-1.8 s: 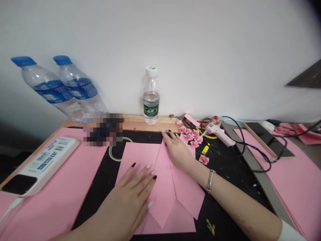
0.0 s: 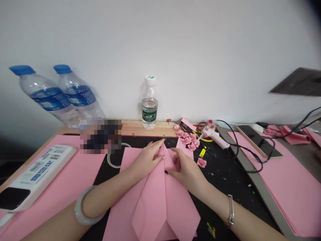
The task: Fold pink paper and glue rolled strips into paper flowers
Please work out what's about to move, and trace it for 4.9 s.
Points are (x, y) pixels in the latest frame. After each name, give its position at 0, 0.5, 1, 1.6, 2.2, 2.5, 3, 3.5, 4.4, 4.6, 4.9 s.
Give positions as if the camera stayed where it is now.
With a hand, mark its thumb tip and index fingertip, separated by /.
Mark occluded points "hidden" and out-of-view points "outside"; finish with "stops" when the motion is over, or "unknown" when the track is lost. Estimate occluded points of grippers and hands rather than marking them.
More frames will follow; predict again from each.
pink paper folded to a point: (166, 191) (167, 193) (165, 191) (170, 194) (169, 192) (169, 192) (170, 192) (170, 192) (183, 157) (183, 150) (180, 143)
left hand: (162, 154)/(166, 139) (163, 146)/(163, 143) (163, 147)/(156, 152) (161, 148)/(164, 148) (163, 146)/(165, 153) (164, 145)/(167, 154) (163, 149)/(168, 156) (165, 150)/(170, 157) (143, 130)/(145, 138) stops
right hand: (170, 169)/(170, 151) (168, 165)/(166, 155) (158, 173)/(160, 174) (160, 181)/(154, 163) (163, 182)/(154, 171) (164, 182)/(155, 168) (165, 184)/(157, 160) (164, 183)/(157, 156) (198, 139)/(179, 137) (215, 128)/(189, 128) (197, 139)/(188, 135)

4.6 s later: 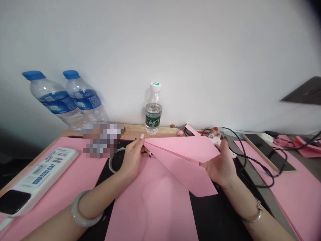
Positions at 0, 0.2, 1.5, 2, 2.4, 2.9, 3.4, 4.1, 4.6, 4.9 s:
pink paper folded to a point: (187, 160) (184, 152) (175, 171) (168, 179) (173, 202) (178, 191) (176, 195) (173, 194) stops
left hand: (146, 136)/(147, 146) (145, 138)/(147, 146) (139, 151)/(135, 135) (159, 182)/(163, 164) (162, 185)/(166, 164) (155, 168)/(157, 154) (159, 174)/(164, 165) (160, 167)/(157, 152) (160, 169)/(160, 158) (160, 169)/(163, 162)
right hand: (221, 137)/(193, 136) (202, 149)/(192, 143) (185, 162)/(183, 158) (183, 172)/(191, 177) (182, 184)/(194, 189) (187, 170)/(195, 178) (180, 171)/(187, 175) (185, 175)/(184, 177) (190, 184)/(178, 172) (187, 189)/(177, 168)

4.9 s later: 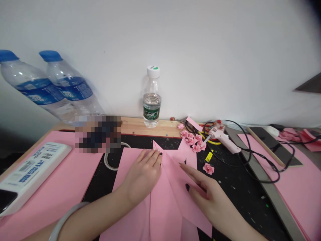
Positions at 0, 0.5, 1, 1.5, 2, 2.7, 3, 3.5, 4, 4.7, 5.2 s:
pink paper folded to a point: (172, 189) (172, 188) (171, 178) (169, 177) (168, 179) (169, 178) (169, 177) (167, 179) (166, 180) (165, 182) (165, 182)
left hand: (159, 164)/(162, 157) (161, 167)/(165, 163) (159, 158)/(162, 152) (157, 155)/(158, 140) (157, 153)/(156, 138) (157, 152)/(156, 137) (157, 152)/(158, 140) (157, 155)/(162, 151) (158, 155)/(159, 150) (158, 153)/(160, 143) (158, 153)/(159, 144)
right hand: (188, 186)/(178, 164) (190, 187)/(182, 165) (190, 172)/(178, 153) (188, 177)/(177, 156) (191, 187)/(176, 160) (188, 174)/(180, 156) (187, 174)/(180, 157) (188, 181)/(178, 160) (189, 185)/(172, 165) (183, 184)/(167, 172) (184, 187)/(167, 173)

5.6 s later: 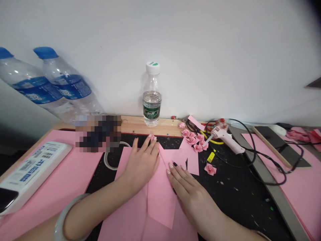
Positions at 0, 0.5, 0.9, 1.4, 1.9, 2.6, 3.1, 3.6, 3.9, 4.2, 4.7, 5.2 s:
pink paper folded to a point: (165, 183) (164, 183) (169, 189) stops
left hand: (157, 154)/(160, 144) (153, 145)/(158, 136) (156, 152)/(162, 148) (160, 165)/(164, 153) (160, 165)/(162, 153) (152, 141)/(155, 142) (152, 139)/(153, 143) (152, 141)/(152, 142) (151, 141)/(150, 142) (150, 139)/(152, 140) (156, 157)/(158, 145) (158, 158)/(158, 145)
right hand: (183, 187)/(166, 174) (185, 189)/(166, 174) (193, 193)/(171, 180) (184, 195)/(168, 175) (175, 169)/(163, 158) stops

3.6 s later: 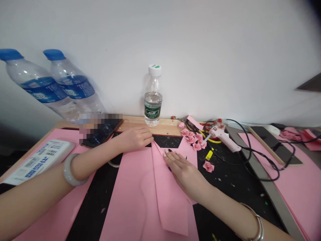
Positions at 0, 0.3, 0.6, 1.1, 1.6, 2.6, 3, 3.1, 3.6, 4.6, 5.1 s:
left hand: (152, 140)/(152, 140) (151, 139)/(151, 141) (151, 138)/(152, 139) (156, 155)/(158, 143) (158, 156)/(158, 143) unknown

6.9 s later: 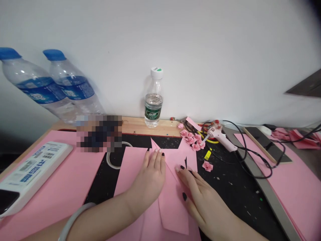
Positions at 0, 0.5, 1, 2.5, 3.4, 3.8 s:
left hand: (157, 169)/(163, 156) (164, 173)/(168, 159) (169, 177)/(174, 164) (178, 200)/(175, 173) stops
right hand: (191, 194)/(177, 170) (195, 181)/(190, 177) (179, 178)/(181, 184) (162, 152)/(161, 136) (168, 146)/(162, 138) (168, 149)/(162, 139)

